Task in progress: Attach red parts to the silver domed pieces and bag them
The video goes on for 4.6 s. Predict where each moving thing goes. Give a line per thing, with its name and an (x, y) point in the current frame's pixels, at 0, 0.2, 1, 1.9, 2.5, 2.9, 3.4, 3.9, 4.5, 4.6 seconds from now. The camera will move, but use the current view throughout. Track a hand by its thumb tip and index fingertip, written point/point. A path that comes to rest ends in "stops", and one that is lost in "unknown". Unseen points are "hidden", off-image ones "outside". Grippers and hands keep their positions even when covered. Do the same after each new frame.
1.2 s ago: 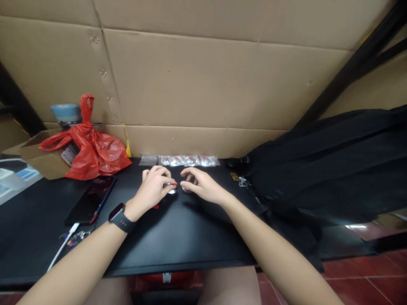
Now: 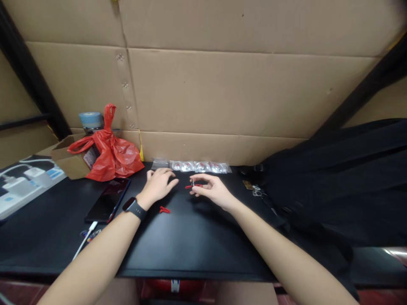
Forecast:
silver domed piece: (191, 185) (193, 184) (198, 181) (209, 179) (210, 191) (206, 189) (195, 186) (189, 182) stops
silver domed piece: (194, 186) (196, 184) (201, 181) hidden hidden hidden hidden hidden hidden hidden
small clear plastic bag: (160, 164) (160, 164) (161, 166) (195, 195) (192, 186) stops
left hand: (177, 181)/(175, 179) (163, 178)/(163, 173) (163, 179)/(166, 174) (194, 207)/(192, 195) (191, 209)/(198, 199) (192, 211)/(198, 200) (190, 212)/(197, 202) (187, 199)/(192, 199) (182, 196)/(186, 192) (178, 194)/(184, 192)
right hand: (193, 190)/(190, 179) (194, 188)/(192, 178) (199, 186)/(197, 176) (203, 184)/(201, 174) (208, 200)/(201, 188) (205, 196)/(199, 189) (200, 191)/(194, 182) (196, 191)/(194, 186) (203, 187)/(192, 187) (202, 188)/(192, 189)

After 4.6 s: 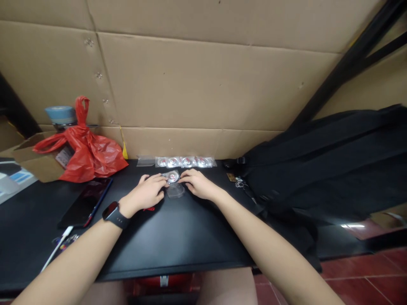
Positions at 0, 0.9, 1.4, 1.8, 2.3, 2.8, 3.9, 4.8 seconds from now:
silver domed piece: (173, 177) (174, 183) (172, 179) (176, 176) (180, 158) (183, 161) (180, 163) hidden
small clear plastic bag: (174, 183) (172, 182) (170, 179) (174, 176) (177, 158) (178, 161) (175, 164) (179, 164)
small red part: (150, 208) (150, 208) (150, 208) (150, 208) (150, 208) hidden (158, 188) (166, 182)
left hand: (163, 192)/(169, 189) (166, 183)/(164, 185) (164, 182)/(167, 173) (163, 180)/(164, 170) (155, 179)/(158, 171) (152, 214)/(154, 204) (158, 187)/(158, 189) (167, 180)/(164, 184)
right hand: (187, 184)/(177, 185) (178, 181)/(177, 181) (177, 184)/(175, 173) unknown

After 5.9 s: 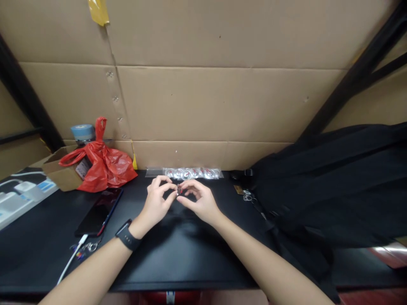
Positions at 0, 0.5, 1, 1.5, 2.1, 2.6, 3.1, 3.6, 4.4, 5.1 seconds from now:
small red part: (176, 190) (179, 195) (182, 199) (183, 200) (183, 200) (183, 200) hidden hidden hidden hidden
small red part: hidden hidden hidden (159, 207) (163, 199) (173, 194) (175, 190) (175, 191) (175, 191) (172, 192)
silver domed piece: (179, 191) (180, 193) (181, 201) stops
silver domed piece: hidden hidden hidden (205, 193) (204, 195) (191, 190) (178, 190) stops
left hand: (177, 191)/(178, 192) (176, 189)/(177, 187) (174, 208)/(173, 198) (161, 206)/(158, 207) (162, 197)/(160, 201) (171, 192)/(171, 195) (176, 191)/(177, 192) (174, 192)/(176, 191) (174, 193)/(176, 194) (174, 193)/(176, 188)
right hand: (178, 199)/(182, 191) (181, 193)/(181, 196) (185, 196)/(185, 199) (204, 201)/(202, 190) (205, 201)/(200, 190) (194, 200)/(189, 186) (179, 201)/(178, 186) (179, 201)/(178, 185) (178, 202)/(180, 188) (177, 202)/(180, 188)

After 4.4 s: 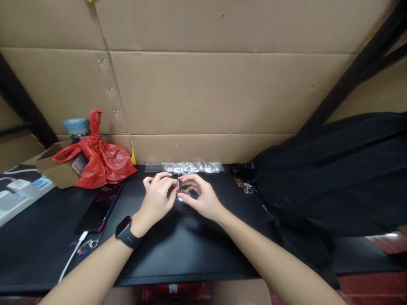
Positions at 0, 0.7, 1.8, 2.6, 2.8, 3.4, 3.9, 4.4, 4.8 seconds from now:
small red part: (176, 186) (173, 186) (178, 187) (181, 189) (181, 190) (172, 188) (176, 189) (181, 187) (188, 185)
silver domed piece: (181, 197) (181, 197) (181, 197) (181, 197) (181, 197) (180, 193) (180, 190) (188, 185) hidden
silver domed piece: (179, 186) (178, 187) (180, 187) (176, 193) (178, 192) (174, 190) (178, 189) (185, 184) (192, 185)
left hand: (175, 187)/(177, 188) (175, 188)/(177, 182) (176, 188)/(178, 184) (180, 195)/(181, 189) (182, 196)/(180, 196) (171, 188)/(172, 189) (177, 189)/(177, 190) (159, 183)/(157, 172) (160, 188)/(159, 185)
right hand: (179, 196)/(181, 183) (178, 197)/(181, 183) (179, 191)/(183, 188) (184, 189)/(184, 193) (184, 188)/(184, 193) (183, 192)/(184, 193) (180, 189)/(181, 181) (183, 191)/(182, 180) (186, 194)/(181, 182)

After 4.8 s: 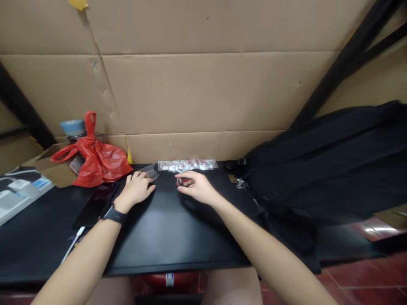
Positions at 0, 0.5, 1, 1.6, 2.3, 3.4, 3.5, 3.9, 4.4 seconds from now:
small red part: (181, 181) (193, 188) (196, 190) (186, 187) (178, 181) hidden hidden hidden hidden
silver domed piece: (184, 181) (192, 189) (196, 189) (186, 188) (179, 181) (175, 185) (174, 185) (176, 187) (178, 185)
small clear plastic bag: (149, 173) (184, 187) (181, 186) (179, 186) (178, 187) (174, 186) stops
left hand: (155, 185)/(154, 183) (180, 219)/(186, 206) (183, 206)/(188, 198) (184, 214)/(189, 204) (182, 215)/(185, 204) (167, 189)/(171, 181) (167, 190)/(172, 182) (171, 191)/(173, 183) (169, 188)/(168, 191)
right hand: (178, 190)/(174, 179) (191, 199)/(183, 188) (193, 201)/(192, 192) (192, 195)/(182, 186) (179, 186)/(178, 177) (181, 189)/(176, 178) (181, 188)/(177, 180) (179, 191)/(176, 186) (179, 189)/(178, 189)

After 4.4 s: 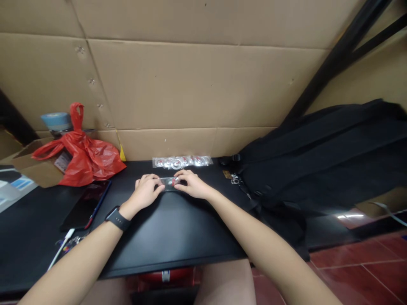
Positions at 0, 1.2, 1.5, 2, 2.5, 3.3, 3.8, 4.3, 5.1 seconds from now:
silver domed piece: (173, 182) (198, 166) (192, 166) (192, 166) (192, 166) (189, 168) (188, 169) (175, 177) (172, 183)
small clear plastic bag: (169, 183) (196, 165) (192, 166) (192, 166) (192, 166) (188, 167) (186, 174) (176, 184) (186, 163)
left hand: (164, 185)/(163, 188) (159, 188)/(159, 181) (155, 184)/(153, 175) (149, 181)/(146, 173) (148, 184)/(145, 174) (144, 171)/(140, 160) (156, 168)/(157, 166) (176, 195)/(176, 170) (172, 182)/(176, 167)
right hand: (174, 186)/(173, 186) (196, 171)/(198, 168) (194, 175)/(196, 172) (193, 176)/(197, 168) (195, 180)/(206, 172) (191, 171)/(191, 162) (186, 170)/(184, 171) (179, 170)/(179, 165) (193, 156)/(194, 157)

